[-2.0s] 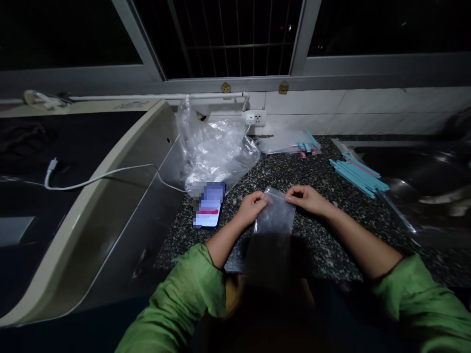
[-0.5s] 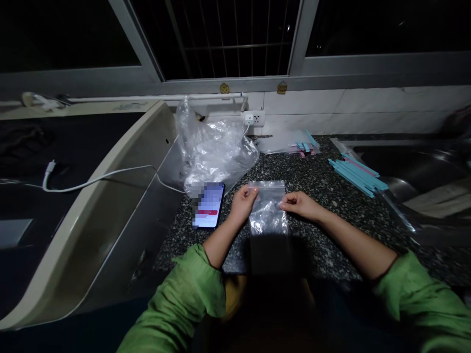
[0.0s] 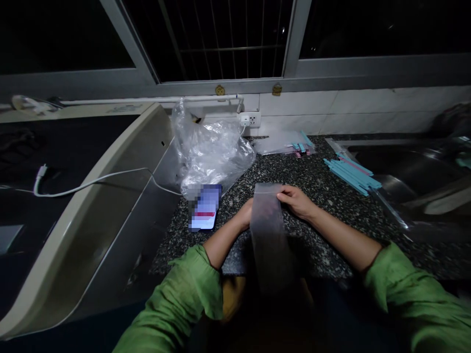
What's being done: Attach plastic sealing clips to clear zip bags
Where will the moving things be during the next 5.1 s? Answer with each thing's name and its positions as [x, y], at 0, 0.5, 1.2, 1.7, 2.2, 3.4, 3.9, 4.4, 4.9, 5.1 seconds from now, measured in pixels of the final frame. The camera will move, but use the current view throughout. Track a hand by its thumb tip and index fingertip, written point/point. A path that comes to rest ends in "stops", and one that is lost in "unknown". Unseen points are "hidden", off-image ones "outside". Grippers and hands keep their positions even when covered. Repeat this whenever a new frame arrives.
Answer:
small clear zip bag: [271, 235] [272, 231] [256, 232] [253, 233] [252, 234] [255, 228] [260, 228] [252, 226] stops
bunch of blue and pink sealing clips: [352, 175] [352, 175] [340, 174] [336, 176] [331, 179] stops
left hand: [271, 198]/[273, 204] [267, 195]/[260, 199] [256, 200]/[254, 202] [253, 200]/[250, 203] [252, 198]/[248, 202] [257, 195]/[257, 190] [260, 196]/[257, 201] [251, 196]/[252, 195] stops
right hand: [276, 195]/[275, 197] [276, 187]/[274, 182] [342, 171]/[349, 169] unknown

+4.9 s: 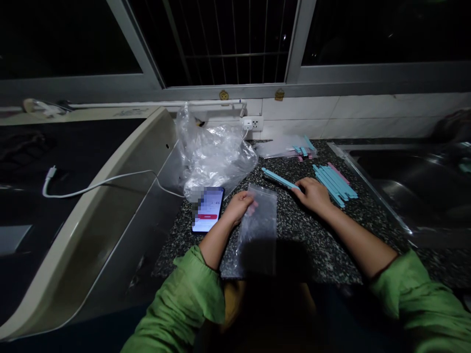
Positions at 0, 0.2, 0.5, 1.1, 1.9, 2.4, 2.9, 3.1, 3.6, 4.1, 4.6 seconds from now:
small clear zip bag: [256, 229] [255, 230] [254, 230] [254, 229] [250, 228] [254, 225] [258, 225] [259, 227] [258, 225] [259, 222] [259, 220]
light blue sealing clip: [282, 180] [277, 183] [268, 193] [267, 195] [259, 196] [258, 193] [260, 192] [260, 192] [260, 190] [268, 185] [282, 186]
left hand: [256, 199]/[256, 196] [255, 199]/[257, 195] [254, 197]/[255, 197] [245, 186]/[252, 193] [241, 185]/[245, 199] [239, 182]/[246, 195] stops
right hand: [293, 187]/[294, 188] [289, 190]/[291, 190] [284, 199]/[284, 199] [283, 201]/[282, 200] [267, 200]/[262, 197] [267, 198]/[263, 193] [271, 196]/[266, 192] [272, 195]/[266, 192] [272, 194]/[267, 190] [279, 189]/[275, 186] [293, 182]/[293, 181]

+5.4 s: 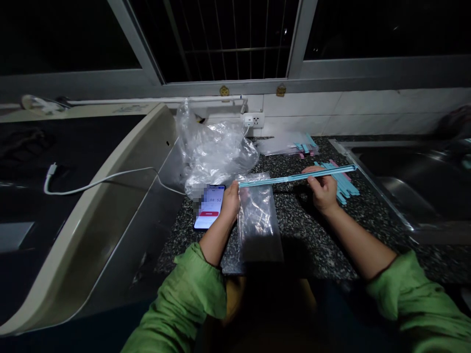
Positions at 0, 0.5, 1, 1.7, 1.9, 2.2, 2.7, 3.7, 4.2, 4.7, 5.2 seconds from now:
small clear zip bag: [258, 216] [258, 219] [259, 217] [262, 218] [262, 219] [261, 219] [260, 219] [261, 218] [263, 220] [264, 222] [263, 225]
light blue sealing clip: [296, 177] [297, 186] [291, 186] [289, 186] [288, 189] [285, 191] [285, 191] [282, 189] [279, 190] [268, 192] [264, 193]
left hand: [237, 178]/[246, 186] [241, 179]/[248, 188] [246, 181]/[249, 187] [258, 189]/[257, 188] [259, 188]/[257, 195] [259, 187]/[255, 198] [257, 189]/[253, 196] [254, 190]/[253, 196] [257, 191]/[255, 198] [260, 192]/[256, 203] [259, 194]/[256, 205]
right hand: [308, 176]/[304, 174] [286, 188]/[288, 181] [286, 187]/[287, 187] [284, 186]/[287, 186] [282, 189]/[284, 189] [281, 192]/[282, 191] [281, 191]/[282, 191] [291, 187]/[292, 184] [291, 188]/[289, 184] [286, 192]/[284, 189] [279, 198]/[278, 193]

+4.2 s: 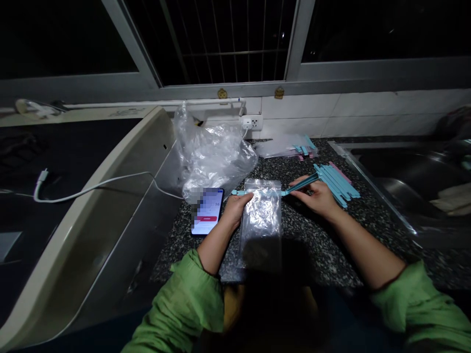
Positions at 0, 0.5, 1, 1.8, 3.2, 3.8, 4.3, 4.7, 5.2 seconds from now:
small clear zip bag: [262, 225] [263, 227] [263, 229] [263, 233] [266, 233] [264, 233] [267, 225] [268, 213] [279, 197]
light blue sealing clip: [279, 193] [267, 196] [263, 197] [262, 199] [264, 200] [267, 201] [266, 194] [270, 186] [282, 174]
left hand: [256, 194]/[254, 201] [259, 196]/[255, 207] [259, 198]/[255, 209] [261, 201]/[257, 210] [260, 196]/[255, 203] [260, 196]/[255, 204] [258, 193]/[256, 200] [265, 198]/[258, 209] [268, 204]/[259, 213]
right hand: [290, 191]/[288, 188] [285, 196]/[283, 192] [279, 202]/[277, 197] [275, 206]/[266, 196] [275, 204]/[268, 194] [278, 207]/[279, 204] [281, 199]/[278, 195] [285, 193]/[281, 188] [295, 181]/[293, 178]

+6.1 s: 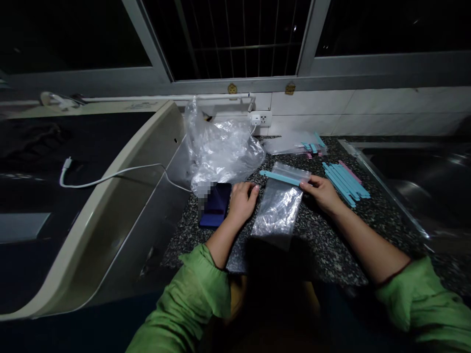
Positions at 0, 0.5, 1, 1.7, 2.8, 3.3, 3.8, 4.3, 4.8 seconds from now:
small clear zip bag: [280, 204] [279, 218] [278, 209] [273, 201] [273, 205] [288, 161] [291, 138] [293, 141] [293, 143]
light blue sealing clip: [283, 178] [275, 189] [270, 183] [263, 178] [275, 179] [302, 146] [310, 136] [309, 139] [310, 140]
left hand: [258, 187]/[257, 189] [269, 191]/[264, 193] [262, 186]/[259, 188] [256, 183]/[252, 188] [271, 196]/[269, 197] [272, 176]/[271, 178] [277, 154]/[264, 145] [280, 153]/[271, 140] [265, 163]/[263, 154]
right hand: [298, 184]/[295, 183] [288, 193]/[287, 192] [284, 196]/[288, 199] [286, 204]/[290, 206] [293, 185]/[291, 183] [309, 161]/[310, 159] [311, 148]/[313, 149] [311, 144]/[313, 147] [275, 155]/[275, 156]

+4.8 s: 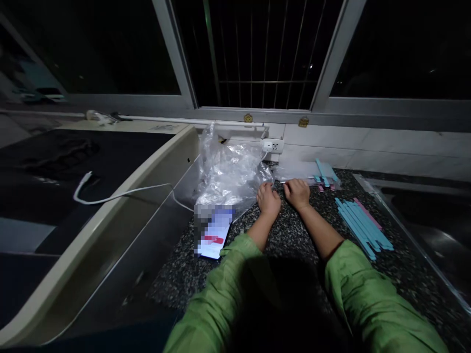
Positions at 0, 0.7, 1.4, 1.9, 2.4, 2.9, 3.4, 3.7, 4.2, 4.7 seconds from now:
larger crinkled clear zip bag: hidden [240, 190] [255, 193] [278, 229] [291, 239] [295, 262] [311, 236] [309, 212] [304, 227] [309, 231]
left hand: [273, 191]/[272, 182] [256, 217]/[247, 204] [263, 214]/[263, 208] [258, 207]/[252, 195] [271, 218]/[272, 208] [285, 229]/[287, 223] [280, 217]/[281, 215] [268, 206]/[273, 210] [270, 214]/[269, 216] [291, 243]/[290, 227]
right hand: [284, 184]/[284, 185] [250, 192]/[250, 193] [281, 193]/[282, 195] [308, 222]/[308, 222] [322, 225]/[316, 222] [325, 229]/[315, 224] [346, 218]/[343, 219] [338, 252]/[326, 249] [325, 233]/[316, 231] [319, 229]/[322, 229]

